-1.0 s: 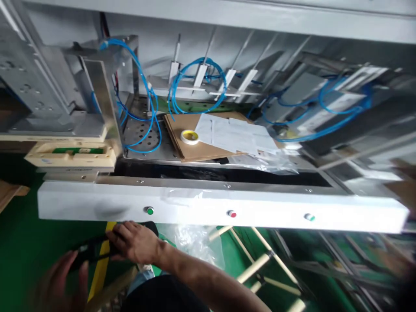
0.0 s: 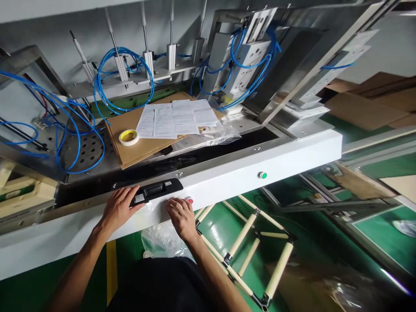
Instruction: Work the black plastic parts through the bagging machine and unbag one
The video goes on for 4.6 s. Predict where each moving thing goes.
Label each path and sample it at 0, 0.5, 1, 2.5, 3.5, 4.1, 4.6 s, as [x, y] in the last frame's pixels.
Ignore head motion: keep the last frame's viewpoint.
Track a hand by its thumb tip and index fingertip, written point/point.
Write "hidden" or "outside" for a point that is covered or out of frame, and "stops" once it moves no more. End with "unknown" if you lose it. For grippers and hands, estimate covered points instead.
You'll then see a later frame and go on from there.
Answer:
long black plastic part: [155, 191] [155, 190] [149, 191] [145, 193] [158, 191] [154, 183] [158, 186]
clear plastic bag: [159, 209] [160, 210] [152, 212] [147, 208] [157, 196] [161, 181] [163, 185]
left hand: [142, 201]/[139, 186] [141, 199]/[139, 183] [119, 211]/[123, 210] [117, 207]/[115, 202] [144, 202]/[144, 189] [143, 190]/[142, 187] [148, 197]/[145, 180]
right hand: [169, 207]/[163, 202] [170, 207]/[163, 202] [167, 199]/[163, 198] [160, 189]/[160, 189] [157, 201]/[147, 195] [158, 184]/[153, 181] [155, 182]/[154, 181]

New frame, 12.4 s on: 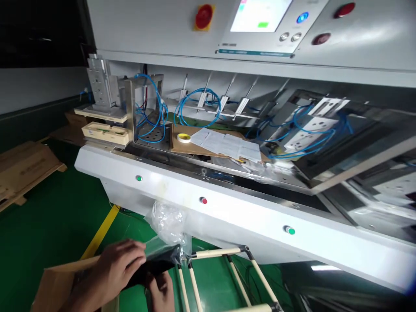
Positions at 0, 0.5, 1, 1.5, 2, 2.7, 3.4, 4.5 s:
long black plastic part: [148, 267] [184, 211] [194, 189] [201, 193] [203, 193] [145, 156] [109, 119] [112, 122]
clear plastic bag: [161, 252] [181, 201] [174, 195] [180, 193] [192, 184] stops
left hand: [139, 252]/[144, 260] [181, 169]/[179, 174] [183, 164]/[185, 163] [171, 173]/[175, 166] [172, 163]/[174, 162] [133, 171]/[139, 158] [124, 184]/[127, 172] [108, 129]/[107, 126]
right hand: [148, 271]/[147, 264] [183, 212]/[178, 211] [194, 190]/[192, 192] [205, 188]/[207, 188] [207, 188]/[208, 189] unknown

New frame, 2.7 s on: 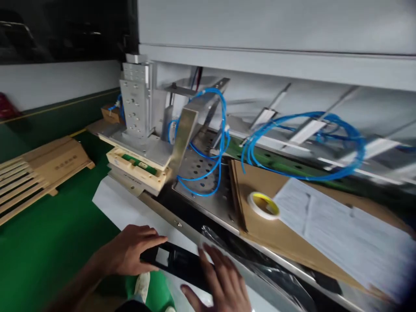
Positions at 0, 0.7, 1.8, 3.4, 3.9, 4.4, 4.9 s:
long black plastic part: [179, 263] [131, 153] [134, 159] [139, 178] hidden hidden hidden
clear plastic bag: [247, 264] [247, 264] [247, 264] [247, 264] [247, 264] [219, 261] [221, 288]
left hand: [153, 266]/[166, 239] [136, 258]/[144, 239] [129, 159]/[129, 153] [169, 295]/[168, 276] [196, 252]/[190, 235] [198, 229]/[198, 227] [199, 227]/[199, 223]

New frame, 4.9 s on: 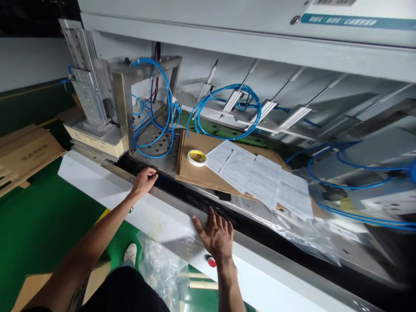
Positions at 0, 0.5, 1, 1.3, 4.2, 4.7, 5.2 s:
clear plastic bag: [174, 217] [174, 225] [171, 223] [171, 223] hidden hidden hidden
black plastic part in clear bag: hidden hidden hidden hidden [83, 290] outside outside
left hand: [155, 176]/[157, 174] [155, 197]/[160, 189] [158, 198]/[160, 182] [146, 191]/[148, 178] [80, 298]/[79, 305] outside outside
right hand: [194, 215]/[209, 206] [190, 232]/[203, 211] [187, 233]/[203, 211] [186, 235]/[203, 211] unknown

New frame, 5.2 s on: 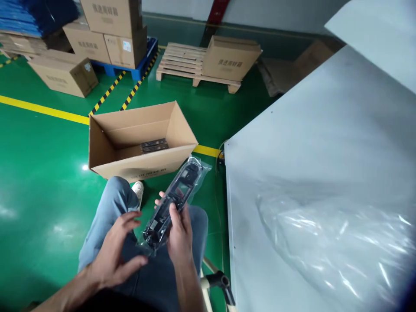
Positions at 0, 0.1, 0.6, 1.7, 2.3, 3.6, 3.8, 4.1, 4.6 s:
black plastic part in clear bag: [172, 204] [169, 207] [167, 215] [141, 190] [144, 198] [177, 242] [176, 246] [175, 252] [172, 252]
left hand: [146, 250]/[145, 221] [141, 226]/[146, 215] [152, 220]/[150, 233] [132, 199]/[133, 211] [131, 204]/[139, 212] [171, 259]/[164, 230] [167, 265]/[162, 233] [166, 276]/[164, 240] [160, 261]/[157, 232]
right hand: [171, 201]/[168, 191] [169, 207]/[163, 195] [176, 220]/[163, 224] [169, 240]/[165, 232] [160, 250]/[156, 247] [208, 245]/[208, 236] [220, 247]/[208, 242] [223, 254]/[209, 249] [235, 267]/[221, 247]

